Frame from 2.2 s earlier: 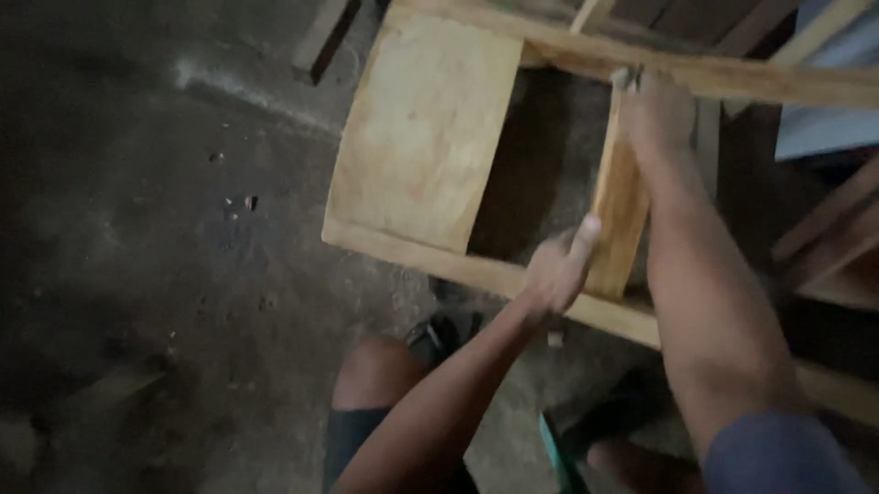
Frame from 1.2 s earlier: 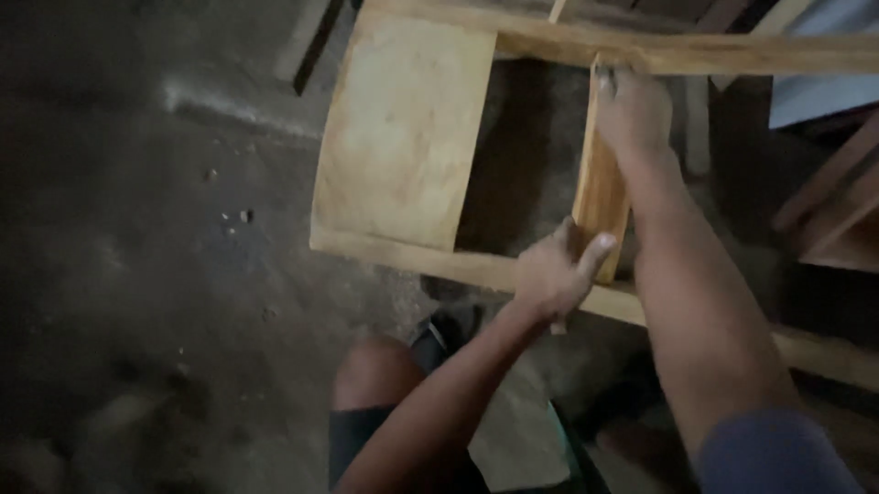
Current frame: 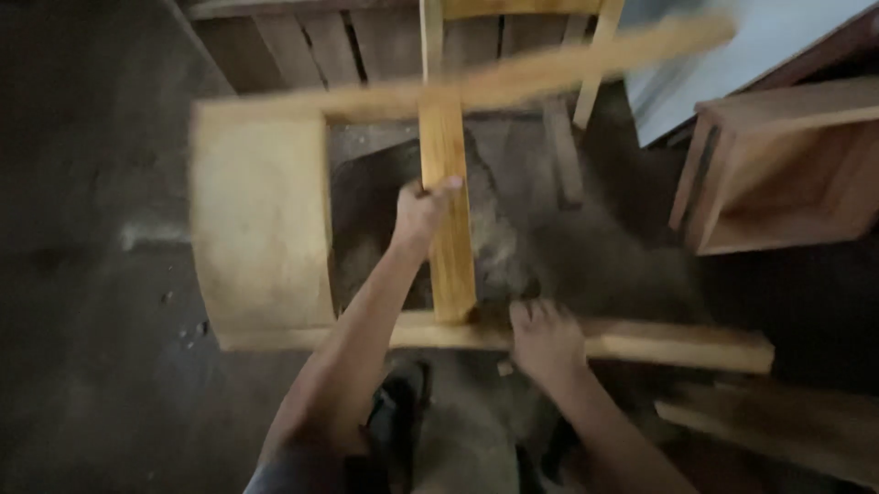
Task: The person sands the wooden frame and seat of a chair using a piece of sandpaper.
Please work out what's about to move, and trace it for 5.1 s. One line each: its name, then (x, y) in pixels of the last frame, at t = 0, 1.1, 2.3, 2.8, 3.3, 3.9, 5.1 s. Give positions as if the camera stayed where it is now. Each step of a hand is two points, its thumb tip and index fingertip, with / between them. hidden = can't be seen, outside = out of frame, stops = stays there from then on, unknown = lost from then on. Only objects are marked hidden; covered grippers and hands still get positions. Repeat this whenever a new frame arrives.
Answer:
wooden chair back frame: (448, 206) (437, 251) (412, 256) (457, 249) (485, 244) (381, 296) (417, 255)
piece of sandpaper: hidden (514, 125) hidden hidden (359, 156) (228, 77) (250, 34)
left hand: (459, 182)/(450, 185) (272, 103)/(238, 87) (297, 113)/(265, 166) (319, 119)/(283, 158) (302, 105)/(297, 149) (91, 156)/(92, 108) (240, 99)/(218, 62)
right hand: (522, 330)/(522, 315) (514, 139)/(525, 99) (474, 192)/(473, 129) (416, 191)/(400, 144) (401, 198)/(363, 140) (176, 85)/(239, 71) (258, 34)/(278, 4)

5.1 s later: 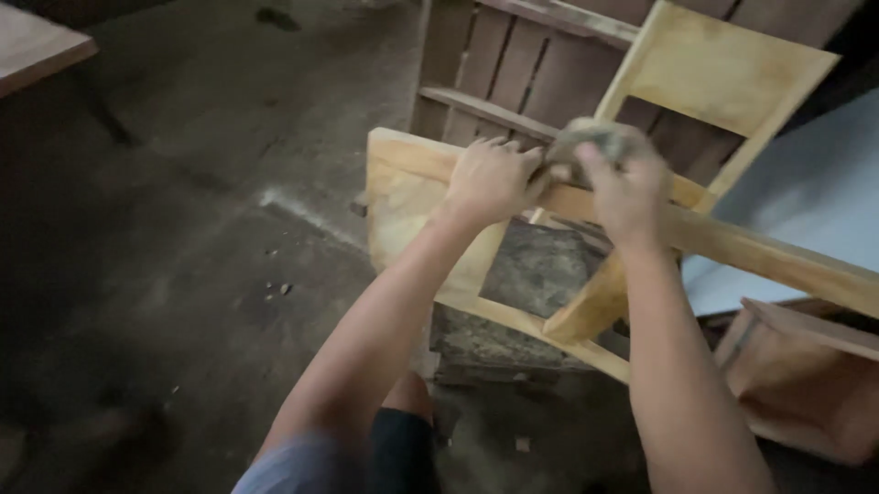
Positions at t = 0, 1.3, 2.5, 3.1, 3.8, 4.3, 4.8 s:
wooden chair back frame: (604, 288) (593, 300) (599, 303) (594, 287) (631, 299) stops
piece of sandpaper: (584, 148) (603, 226) (594, 202) (631, 259) (689, 237) (703, 244) (716, 251)
left hand: (556, 172)/(540, 150) (555, 154)/(533, 177) (543, 153)/(525, 174) (538, 151)/(520, 172) (682, 203)/(632, 218) (696, 202)/(643, 209) (704, 205)/(654, 215)
right hand: (596, 152)/(601, 141) (599, 250)/(598, 222) (606, 239)/(603, 209) (598, 279)/(615, 255) (674, 270)/(698, 241) (697, 266)/(729, 249) (685, 265)/(728, 249)

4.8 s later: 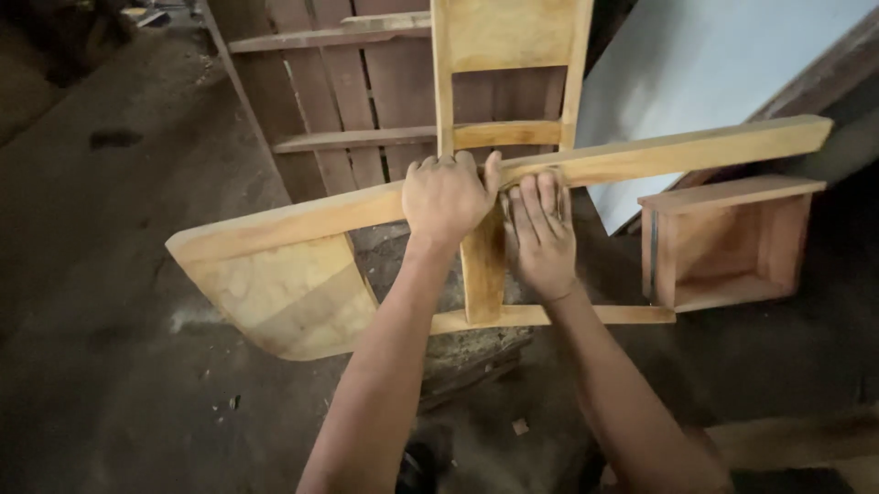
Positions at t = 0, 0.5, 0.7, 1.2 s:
piece of sandpaper: (533, 189) (562, 189) (601, 174) (633, 171)
right hand: (517, 212)/(539, 184) (536, 212)/(554, 184) (541, 207)/(577, 173) (563, 192)/(592, 162)

